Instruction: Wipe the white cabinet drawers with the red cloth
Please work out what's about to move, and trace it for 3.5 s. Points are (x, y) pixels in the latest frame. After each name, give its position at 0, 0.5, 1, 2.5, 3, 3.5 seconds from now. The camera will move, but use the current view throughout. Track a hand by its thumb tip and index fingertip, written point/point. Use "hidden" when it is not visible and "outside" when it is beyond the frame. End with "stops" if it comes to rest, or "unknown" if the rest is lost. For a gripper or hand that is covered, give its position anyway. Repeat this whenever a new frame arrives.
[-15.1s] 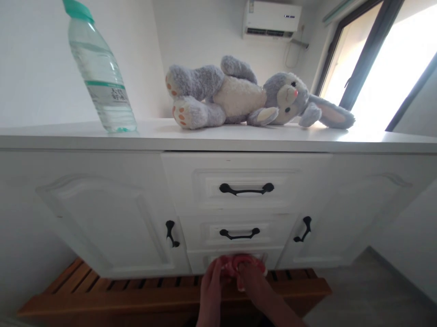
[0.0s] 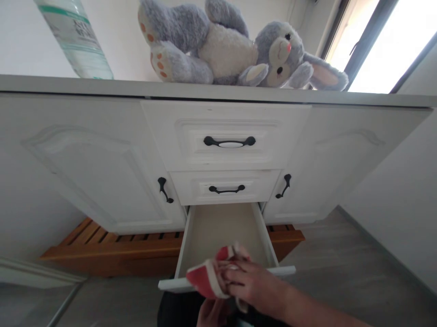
red cloth with white trim: (215, 273) (303, 261) (190, 224) (195, 225) (206, 218) (251, 214)
white drawer with black handle: hidden (224, 229) (224, 214) stops
right hand: (231, 300)/(225, 295) (313, 260)/(304, 254) (188, 238)/(180, 232) (200, 226)/(194, 226) (203, 223)/(198, 219) (249, 218)/(244, 217)

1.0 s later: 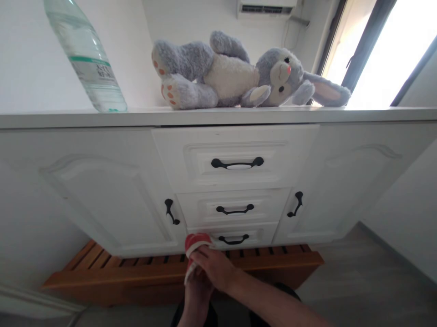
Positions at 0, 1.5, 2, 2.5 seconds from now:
red cloth with white trim: (197, 250) (202, 249) (213, 241) (262, 236)
left hand: (198, 261)/(202, 259) (205, 253)/(206, 250) (209, 239)/(211, 239) (260, 237)/(259, 233)
right hand: (195, 267)/(186, 259) (207, 250)/(200, 250) (210, 247)/(205, 243) (260, 240)/(254, 238)

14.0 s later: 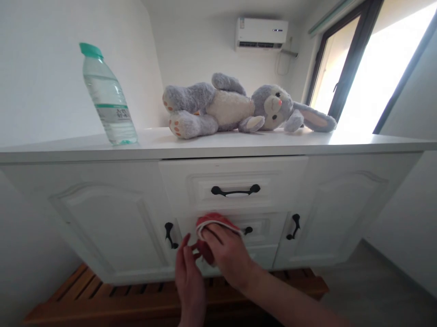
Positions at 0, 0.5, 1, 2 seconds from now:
red cloth with white trim: (213, 232) (242, 224) (273, 247) (221, 229)
left hand: (190, 244)/(192, 234) (244, 230)/(241, 216) (267, 254)/(268, 243) (226, 244)/(225, 229)
right hand: (204, 244)/(197, 233) (240, 229)/(236, 221) (273, 253)/(263, 247) (230, 237)/(224, 236)

